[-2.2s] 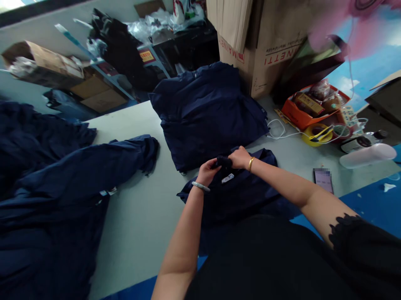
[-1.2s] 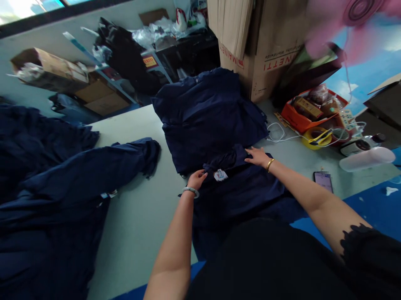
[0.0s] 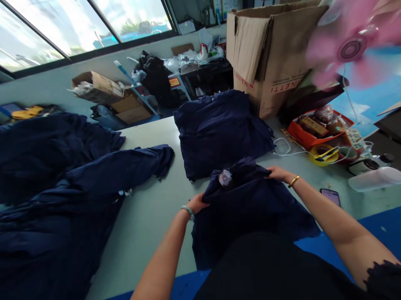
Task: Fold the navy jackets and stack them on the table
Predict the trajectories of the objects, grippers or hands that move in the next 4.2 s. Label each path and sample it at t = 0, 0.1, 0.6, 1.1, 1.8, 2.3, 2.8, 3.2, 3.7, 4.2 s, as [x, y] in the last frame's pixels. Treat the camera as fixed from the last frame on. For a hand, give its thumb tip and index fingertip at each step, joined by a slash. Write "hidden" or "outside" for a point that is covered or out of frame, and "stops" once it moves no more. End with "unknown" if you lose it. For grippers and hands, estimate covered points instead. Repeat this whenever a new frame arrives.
navy jacket: [244, 204] [245, 205] [245, 206] [247, 207] [237, 162] [221, 138] [212, 126] [212, 135] [219, 136] [219, 136]
left hand: [209, 205]/[210, 200] [206, 205]/[209, 199] [203, 204]/[205, 197] [199, 197]/[200, 193] [181, 173]/[184, 164] [170, 140]/[178, 128] [184, 101]/[173, 88] [203, 112]/[197, 107] [202, 115]/[198, 109] [196, 140]/[190, 133]
right hand: [264, 178]/[264, 177] [267, 175]/[265, 173] [269, 170]/[269, 168] [262, 164]/[264, 163] [274, 130]/[271, 129] [262, 98]/[262, 97] [225, 83]/[226, 69] unknown

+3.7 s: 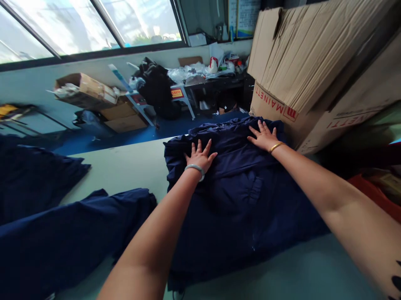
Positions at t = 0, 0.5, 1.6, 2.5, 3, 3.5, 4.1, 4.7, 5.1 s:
navy jacket: [81, 225] [81, 225] [94, 225] [188, 281] [189, 274] outside outside [265, 296] [253, 295]
left hand: [216, 152]/[210, 141] [204, 203]/[195, 185] outside outside unknown
right hand: [246, 137]/[249, 127] [238, 196]/[236, 175] outside/[211, 293] outside outside outside outside outside outside

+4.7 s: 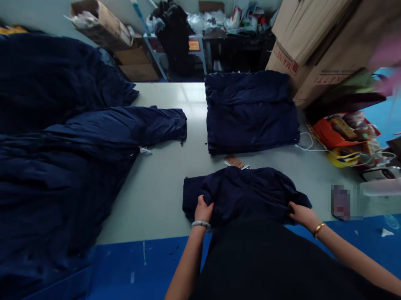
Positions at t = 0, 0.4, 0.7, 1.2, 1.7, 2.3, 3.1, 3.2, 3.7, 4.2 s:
navy jacket: [244, 194] [243, 193] [243, 194] [245, 195] [245, 194] [254, 190] hidden hidden [282, 178] [256, 176]
left hand: [211, 202]/[206, 196] [214, 189]/[205, 180] [226, 177]/[221, 167] [224, 196]/[220, 183] [223, 189]/[225, 182] [229, 176]/[233, 167] unknown
right hand: [290, 212]/[288, 209] [274, 177]/[272, 173] [262, 173]/[262, 166] [274, 188]/[269, 182] [272, 185]/[269, 174] [278, 168]/[273, 167] unknown

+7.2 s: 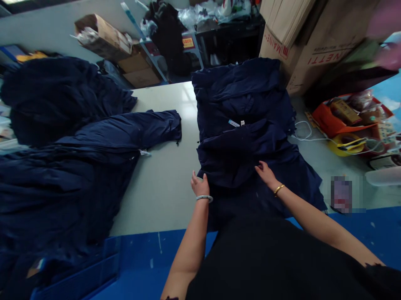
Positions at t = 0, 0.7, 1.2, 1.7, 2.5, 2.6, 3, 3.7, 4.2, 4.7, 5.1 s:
left hand: [204, 175]/[194, 171] [211, 168]/[203, 168] [209, 172]/[206, 172] [199, 176]/[195, 177] [250, 186]/[248, 174] [250, 186]/[248, 174] [250, 185]/[248, 175] [229, 180]/[230, 171] [213, 176]/[216, 171] [217, 171]/[219, 172] [206, 179]/[202, 176]
right hand: [255, 167]/[258, 162] [277, 173]/[279, 165] [261, 190]/[258, 180] [253, 180]/[251, 172] [297, 170]/[298, 167] [300, 169]/[300, 168] [306, 156]/[299, 147] [277, 174]/[277, 161] [294, 169]/[288, 165] [270, 154]/[261, 151] [275, 149]/[269, 144]

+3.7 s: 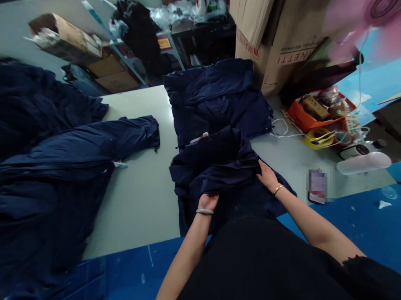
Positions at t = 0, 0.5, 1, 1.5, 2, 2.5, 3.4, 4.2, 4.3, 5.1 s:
left hand: [210, 185]/[212, 176] [192, 183]/[196, 178] [196, 177]/[198, 178] [186, 187]/[182, 184] [190, 190]/[185, 186] [188, 167]/[183, 164] [193, 149]/[196, 148] [197, 154]/[198, 152] stops
right hand: [258, 173]/[258, 161] [273, 167]/[269, 163] [249, 155]/[241, 152] [253, 150]/[248, 145] [256, 169]/[251, 168] [239, 150]/[238, 151] [234, 149]/[228, 151] [228, 153]/[227, 155] [225, 152]/[227, 156] [221, 155]/[224, 158]

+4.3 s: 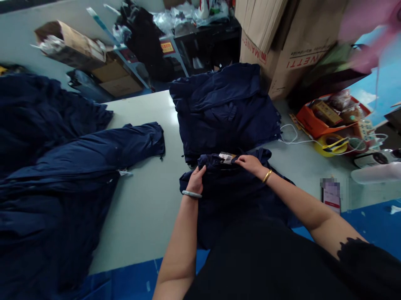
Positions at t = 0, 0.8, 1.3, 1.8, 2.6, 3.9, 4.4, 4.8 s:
left hand: [207, 165]/[208, 161] [208, 166]/[209, 162] [209, 164]/[210, 160] [204, 163]/[205, 160] [205, 162]/[206, 158] [204, 191]/[192, 170] unknown
right hand: [235, 161]/[236, 164] [230, 164]/[233, 166] [224, 169]/[228, 168] [223, 157]/[228, 157] [224, 165]/[226, 162] [257, 167]/[264, 144] [261, 165]/[260, 167] [278, 153]/[272, 148]

